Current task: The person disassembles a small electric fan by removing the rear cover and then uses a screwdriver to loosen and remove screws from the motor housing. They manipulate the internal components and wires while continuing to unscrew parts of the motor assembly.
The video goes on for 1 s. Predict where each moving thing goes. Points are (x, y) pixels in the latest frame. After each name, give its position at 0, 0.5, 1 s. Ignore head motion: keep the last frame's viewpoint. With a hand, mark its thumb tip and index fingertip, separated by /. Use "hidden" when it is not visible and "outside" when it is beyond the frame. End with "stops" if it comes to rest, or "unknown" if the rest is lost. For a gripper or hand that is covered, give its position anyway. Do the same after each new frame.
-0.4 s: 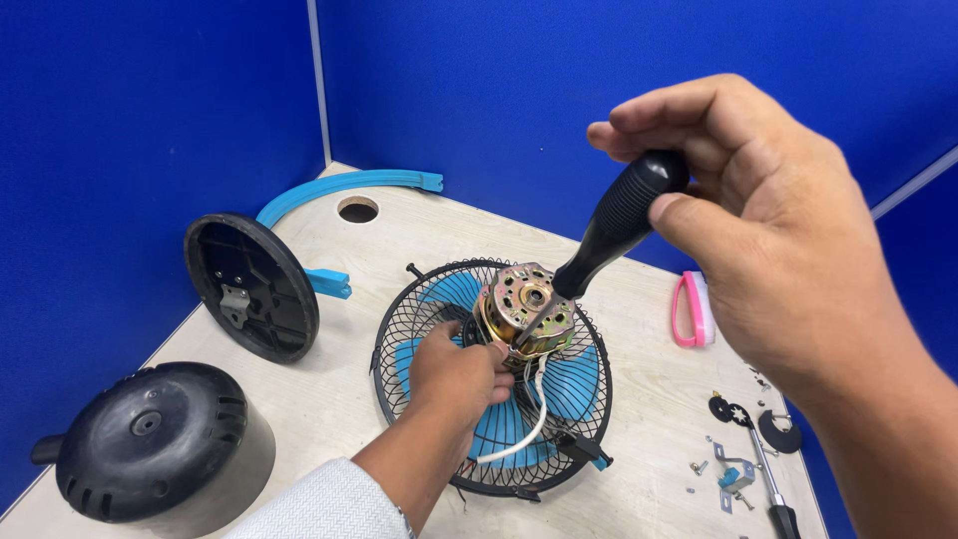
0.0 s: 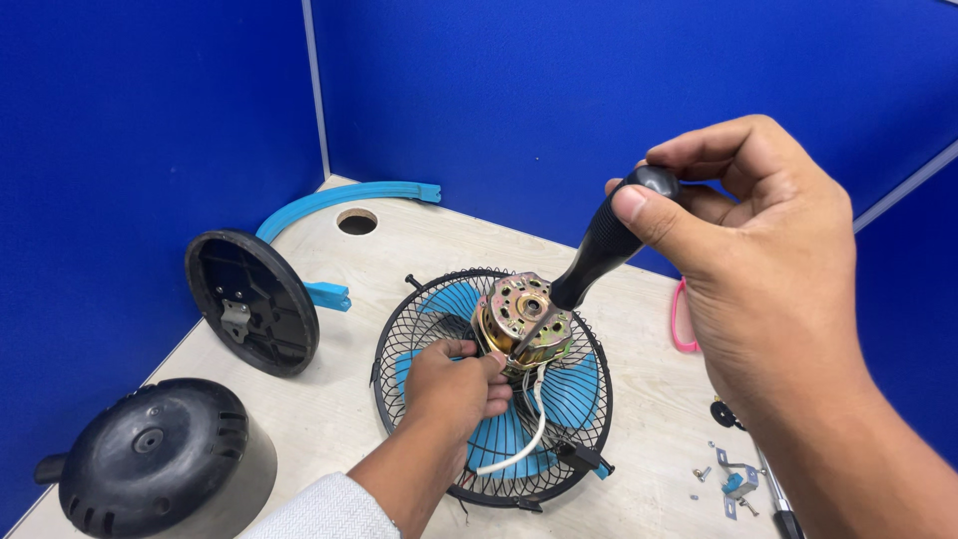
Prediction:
right hand: (628, 194)/(657, 163) (601, 208)/(619, 180) (616, 213)/(631, 178)

